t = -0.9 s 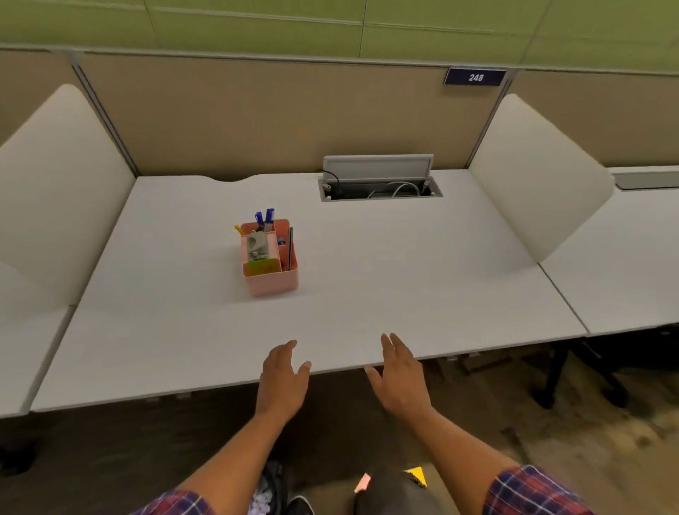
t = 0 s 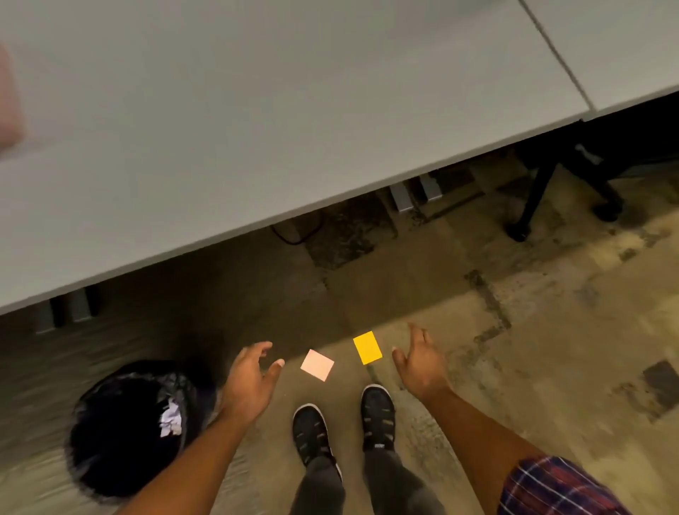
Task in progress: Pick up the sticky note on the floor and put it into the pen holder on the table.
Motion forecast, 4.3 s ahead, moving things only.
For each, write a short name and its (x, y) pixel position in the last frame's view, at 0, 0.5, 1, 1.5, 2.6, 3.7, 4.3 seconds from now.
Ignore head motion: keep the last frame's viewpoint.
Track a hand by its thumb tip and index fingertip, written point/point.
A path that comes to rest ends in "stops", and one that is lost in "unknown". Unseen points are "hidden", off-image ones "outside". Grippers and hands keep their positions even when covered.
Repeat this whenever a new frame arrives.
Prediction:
pink sticky note pad: (317, 365) (317, 365) (321, 365) (323, 365) (305, 334) outside outside
yellow sticky note pad: (367, 347) (367, 347) (365, 349) (361, 354) (294, 282) outside outside
left hand: (281, 365)/(269, 350) (320, 374)/(311, 362) (325, 366)/(307, 357) (315, 367)/(317, 359) (299, 401)/(300, 354) outside outside
right hand: (395, 350)/(411, 329) (370, 357)/(381, 348) (360, 356)/(378, 347) (364, 356)/(366, 360) (338, 329)/(305, 342) outside outside

